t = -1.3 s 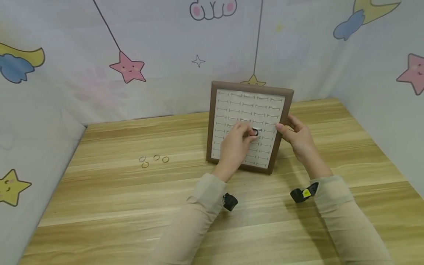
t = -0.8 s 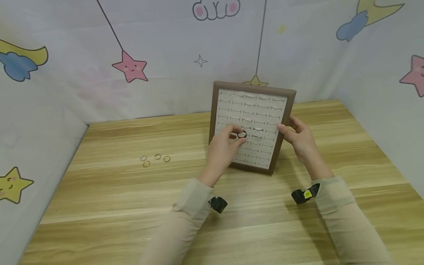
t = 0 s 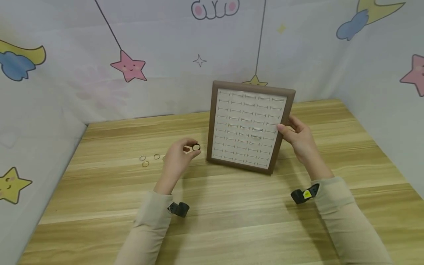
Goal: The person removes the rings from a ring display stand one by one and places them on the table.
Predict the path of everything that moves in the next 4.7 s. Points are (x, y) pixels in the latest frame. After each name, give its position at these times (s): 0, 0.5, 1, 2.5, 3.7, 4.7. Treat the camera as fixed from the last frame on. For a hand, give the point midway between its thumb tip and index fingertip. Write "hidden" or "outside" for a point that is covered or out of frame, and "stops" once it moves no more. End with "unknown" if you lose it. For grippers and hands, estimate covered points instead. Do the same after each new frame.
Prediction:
black ring: (196, 147) (171, 158) (160, 164) hidden (156, 165) (156, 165)
left hand: (196, 147) (171, 156) (160, 163) (170, 138) (248, 138) (254, 141)

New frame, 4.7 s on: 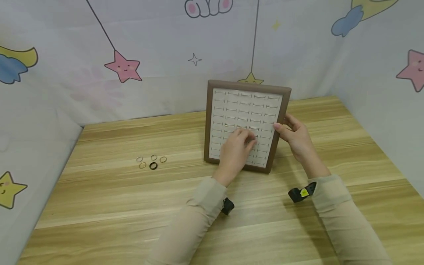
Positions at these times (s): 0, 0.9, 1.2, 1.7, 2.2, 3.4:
silver ring: (254, 138) (239, 138) (222, 136) (197, 144) (173, 158) hidden
left hand: (251, 140) (236, 138) (220, 135) (196, 143) (177, 155) (166, 166)

